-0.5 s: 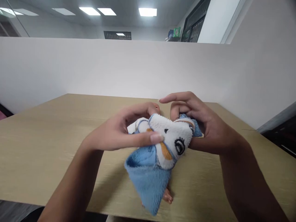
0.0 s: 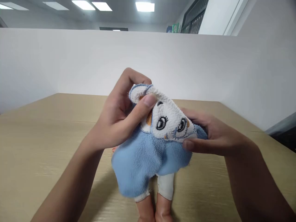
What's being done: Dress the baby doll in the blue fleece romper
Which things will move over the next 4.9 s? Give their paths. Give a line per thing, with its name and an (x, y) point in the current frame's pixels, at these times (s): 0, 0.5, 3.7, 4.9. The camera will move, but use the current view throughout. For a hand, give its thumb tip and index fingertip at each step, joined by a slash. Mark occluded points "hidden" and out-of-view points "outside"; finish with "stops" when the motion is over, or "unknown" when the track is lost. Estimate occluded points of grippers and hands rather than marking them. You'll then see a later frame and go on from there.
blue fleece romper: (155, 142) (158, 143) (176, 154) (152, 169)
left hand: (158, 98)/(152, 95) (161, 93)/(155, 94) (146, 158)/(141, 150) (143, 163)/(144, 162)
right hand: (184, 150)/(161, 117) (185, 154)/(185, 115) unknown

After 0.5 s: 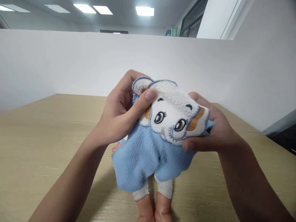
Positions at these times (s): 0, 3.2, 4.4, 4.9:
blue fleece romper: (157, 141) (173, 151) (151, 169) (143, 203)
left hand: (160, 94)/(154, 95) (145, 155)/(141, 149) (143, 163)/(143, 162) (135, 202)/(135, 178)

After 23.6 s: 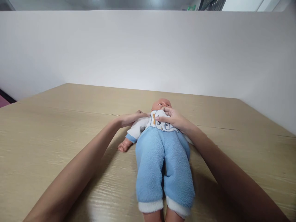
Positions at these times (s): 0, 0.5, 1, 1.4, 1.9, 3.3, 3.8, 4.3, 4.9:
blue fleece romper: (164, 152) (165, 152) (164, 153) (163, 154) (164, 154) (159, 151) (159, 149) stops
left hand: (151, 116)/(150, 119) (147, 124)/(149, 120) (167, 114)/(166, 113) (182, 126)/(182, 125) (188, 128)/(189, 124) (174, 114)/(170, 115) (171, 113)/(167, 114) (172, 116)/(172, 113) (174, 116)/(173, 115)
right hand: (155, 120)/(160, 116) (162, 122)/(171, 123) (198, 147)/(198, 136) (206, 144)/(208, 134) (181, 125)/(184, 119) unknown

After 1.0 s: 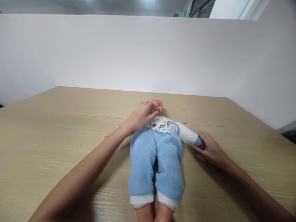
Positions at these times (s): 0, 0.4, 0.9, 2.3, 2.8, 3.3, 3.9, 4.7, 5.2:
blue fleece romper: (156, 151) (155, 152) (155, 152) (151, 150) (151, 148) stops
baby doll: (156, 131) (154, 131) (155, 131) (151, 130) stops
left hand: (158, 114)/(157, 112) (173, 125)/(173, 123) (177, 126)/(178, 123) (165, 114)/(162, 115) (163, 113)/(159, 114) (163, 116)/(163, 113) (165, 116)/(164, 114) (133, 128)/(134, 133) (134, 127)/(134, 129)
right hand: (189, 144)/(189, 134) (195, 141)/(197, 131) (172, 123)/(175, 118) unknown

